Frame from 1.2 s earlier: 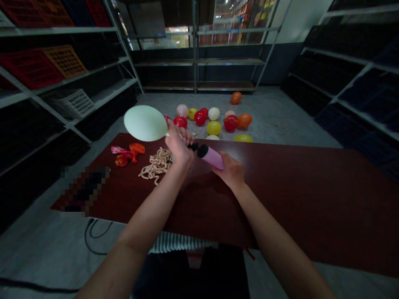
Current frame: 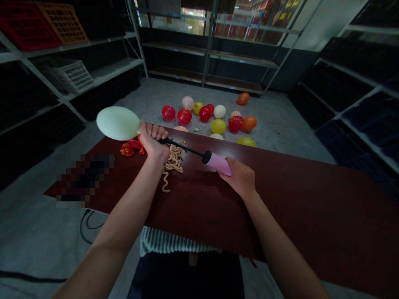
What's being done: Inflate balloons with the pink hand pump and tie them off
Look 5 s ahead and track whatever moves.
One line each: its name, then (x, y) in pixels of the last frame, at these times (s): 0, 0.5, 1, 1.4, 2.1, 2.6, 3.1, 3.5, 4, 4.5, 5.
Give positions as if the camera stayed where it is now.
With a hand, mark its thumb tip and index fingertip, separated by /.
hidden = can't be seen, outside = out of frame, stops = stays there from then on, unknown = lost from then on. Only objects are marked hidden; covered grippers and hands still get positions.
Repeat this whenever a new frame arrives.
pale green balloon: (118, 123) (170, 129) (136, 126) (113, 135) (164, 132) (148, 129) (117, 131) (133, 135) (144, 136) (114, 137) (123, 137)
pink hand pump: (213, 160) (222, 160) (213, 160) (209, 163) (219, 161) (211, 160) (209, 164) (209, 163) (202, 163) (212, 163) (211, 164)
left hand: (143, 117)/(149, 135) (194, 123)/(198, 141) (163, 119)/(168, 133) (132, 119)/(145, 136) (188, 127)/(194, 143) (169, 122)/(177, 137) (137, 122)/(147, 134) (151, 123)/(162, 140) (165, 128)/(174, 144) (135, 123)/(148, 137) (144, 124)/(156, 140)
right hand: (221, 169)/(225, 162) (225, 168)/(229, 159) (219, 169)/(224, 160) (219, 170)/(224, 162) (223, 169)/(228, 160) (217, 169)/(222, 160) (217, 171)/(223, 163) (218, 171)/(223, 163) (208, 173)/(215, 161) (223, 171)/(227, 160) (220, 172)/(225, 162)

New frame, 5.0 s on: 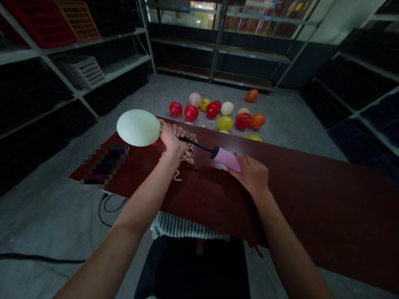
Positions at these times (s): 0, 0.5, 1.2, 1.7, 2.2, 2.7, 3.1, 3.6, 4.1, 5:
pale green balloon: (139, 127) (157, 127) (128, 126) (141, 127) (154, 126) (132, 125) (129, 126) (157, 123) (155, 118) (130, 118)
pink hand pump: (222, 156) (214, 156) (222, 155) (222, 155) (215, 155) (224, 155) (225, 156) (216, 156) stops
left hand: (159, 115)/(169, 131) (180, 120)/(187, 137) (152, 115)/(160, 128) (165, 118)/(174, 134) (179, 122)/(185, 137) (158, 116)/(163, 129) (154, 117)/(162, 129) (181, 118)/(189, 138) (186, 117)/(191, 135) (157, 115)/(163, 124)
right hand: (230, 164)/(235, 155) (220, 164)/(227, 154) (232, 163)/(237, 153) (230, 164)/(236, 155) (220, 164)/(226, 153) (233, 164)/(237, 153) (231, 165)/(237, 155) (221, 165)/(227, 155) (219, 163)/(226, 153) (223, 163)/(230, 153)

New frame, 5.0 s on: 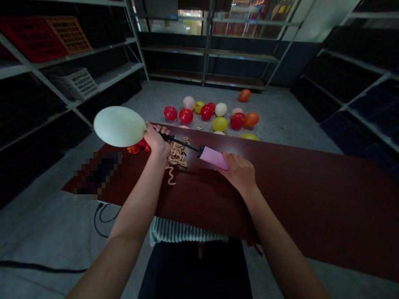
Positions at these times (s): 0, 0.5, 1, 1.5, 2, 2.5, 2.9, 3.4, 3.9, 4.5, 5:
pale green balloon: (120, 126) (124, 131) (147, 130) (125, 127) (119, 135) (145, 132) (131, 127) (115, 135) (145, 133) (117, 128) (114, 137)
pink hand pump: (208, 155) (210, 157) (208, 157) (207, 157) (213, 157) (207, 157) (207, 156) (213, 158) (209, 157) (208, 155) (216, 158)
left hand: (148, 121)/(154, 129) (151, 122)/(159, 132) (175, 126)/(182, 139) (153, 123)/(160, 132) (142, 124)/(153, 132) (171, 126)/(181, 138) (157, 120)/(168, 133) (143, 125)/(153, 133) (173, 128)/(183, 140) (146, 120)/(157, 130) (144, 124)/(154, 133)

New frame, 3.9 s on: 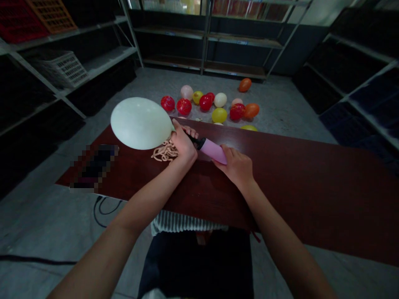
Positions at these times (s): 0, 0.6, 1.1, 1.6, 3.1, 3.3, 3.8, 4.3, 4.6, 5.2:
pale green balloon: (142, 123) (111, 117) (107, 127) (137, 123) (123, 120) (134, 121) (109, 118) (101, 120) (124, 118) (105, 114)
pink hand pump: (209, 149) (209, 147) (217, 150) (212, 149) (213, 148) (213, 148) (215, 147) (218, 150) (210, 149) (211, 147)
left hand: (171, 118)/(183, 131) (143, 109)/(154, 120) (140, 113)/(151, 123) (172, 115)/(183, 129) (161, 112)/(174, 126) (171, 113)/(183, 128) (145, 108)/(155, 119) (143, 108)/(154, 121) (165, 112)/(175, 127) (153, 111)/(162, 121)
right hand: (214, 158)/(221, 147) (218, 156)/(223, 143) (223, 157)/(229, 147) (215, 158)/(220, 146) (218, 158)/(223, 146) (216, 157)/(222, 145) (223, 156)/(229, 144) (224, 157)/(231, 148) (215, 158)/(222, 147) (218, 156)/(224, 144)

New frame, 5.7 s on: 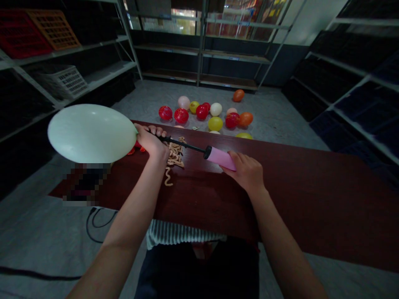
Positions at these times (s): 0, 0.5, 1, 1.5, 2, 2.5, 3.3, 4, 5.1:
pale green balloon: (92, 134) (126, 127) (103, 125) (89, 136) (130, 134) (104, 131) (64, 107) (118, 103) (124, 112)
pink hand pump: (216, 155) (207, 158) (203, 156) (210, 157) (207, 158) (209, 155) (224, 109) (199, 126) (214, 131)
left hand: (135, 121)/(146, 132) (169, 127)/(178, 139) (152, 120)/(163, 132) (133, 124)/(143, 132) (166, 128)/(177, 139) (147, 122)/(159, 132) (111, 86)/(134, 95) (152, 94)/(162, 105) (165, 105)/(171, 114)
right hand: (223, 164)/(229, 154) (210, 167)/(217, 156) (209, 166)/(215, 154) (219, 164)/(224, 154) (211, 167)/(217, 155) (217, 164)/(222, 151) (236, 120)/(241, 105) (205, 138)/(211, 133) (220, 142)/(228, 138)

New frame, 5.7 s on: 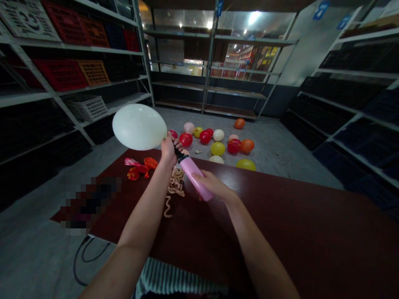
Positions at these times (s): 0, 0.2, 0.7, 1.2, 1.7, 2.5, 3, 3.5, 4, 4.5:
pale green balloon: (140, 126) (127, 125) (143, 127) (156, 126) (115, 129) (145, 139) (109, 137) (113, 142) (137, 141) (113, 143)
pink hand pump: (192, 172) (196, 178) (204, 180) (202, 175) (218, 183) (209, 169) (211, 164) (218, 166) (210, 166) (221, 165)
left hand: (170, 130)/(172, 139) (160, 128)/(162, 138) (171, 130)/(175, 139) (178, 131)/(181, 141) (153, 127)/(161, 137) (181, 137)/(188, 147) (150, 129)/(159, 138) (159, 132)/(170, 142) (177, 139)/(184, 149) (153, 132)/(163, 141)

